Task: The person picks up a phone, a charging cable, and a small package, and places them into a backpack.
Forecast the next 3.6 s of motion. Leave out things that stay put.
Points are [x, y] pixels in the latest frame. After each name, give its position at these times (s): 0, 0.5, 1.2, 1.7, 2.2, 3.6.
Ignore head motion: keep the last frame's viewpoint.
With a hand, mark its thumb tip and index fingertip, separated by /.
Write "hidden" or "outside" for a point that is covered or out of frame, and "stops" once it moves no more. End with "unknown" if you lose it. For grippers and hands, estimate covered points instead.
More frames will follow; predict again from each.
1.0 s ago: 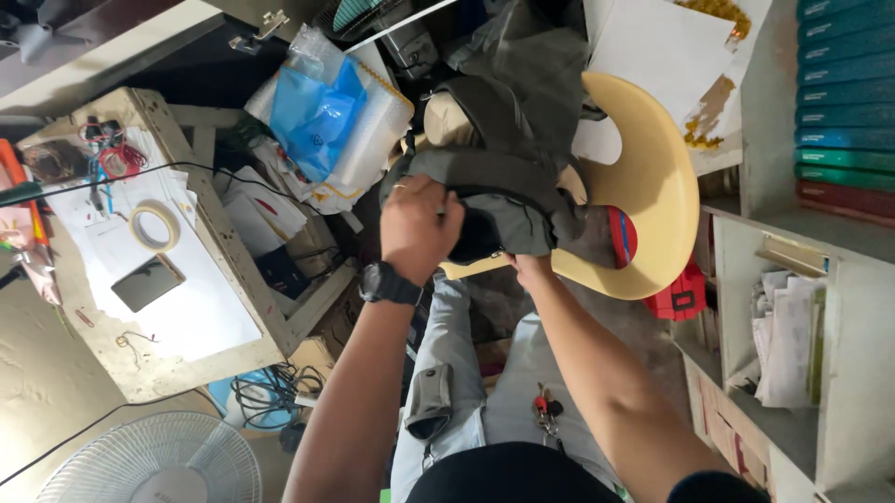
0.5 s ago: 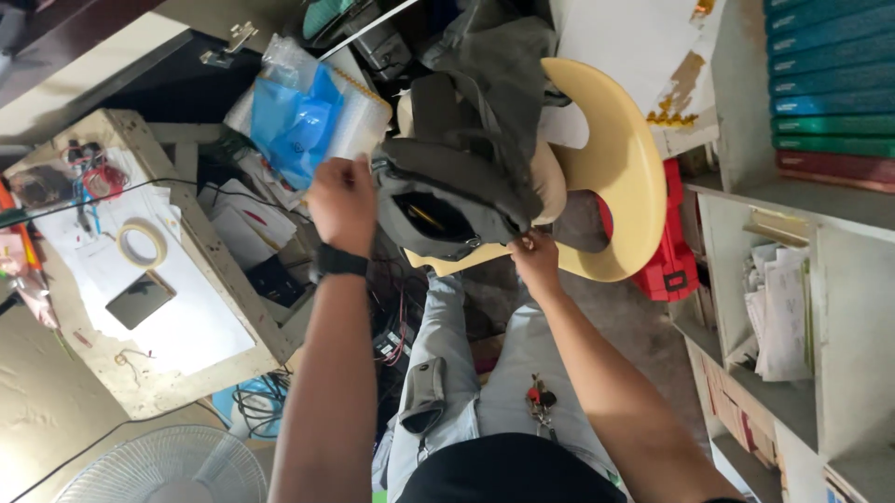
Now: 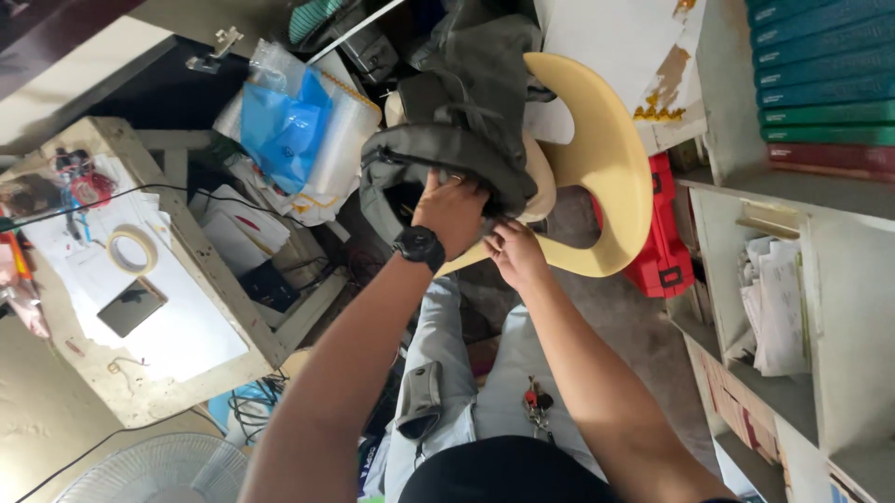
dark gray backpack: [447, 170] [438, 176] [434, 168] [437, 171] [434, 167] [409, 190]
left hand: [478, 217]/[481, 195] [455, 273]/[451, 280] [477, 243]/[472, 239] [480, 227]/[469, 238] [480, 233]/[466, 238] [382, 192]/[378, 188]
right hand: [490, 219]/[494, 222] [476, 211]/[481, 220] [481, 240]/[489, 234] [492, 237]/[488, 214] [480, 240]/[488, 218] [383, 149]/[390, 143]

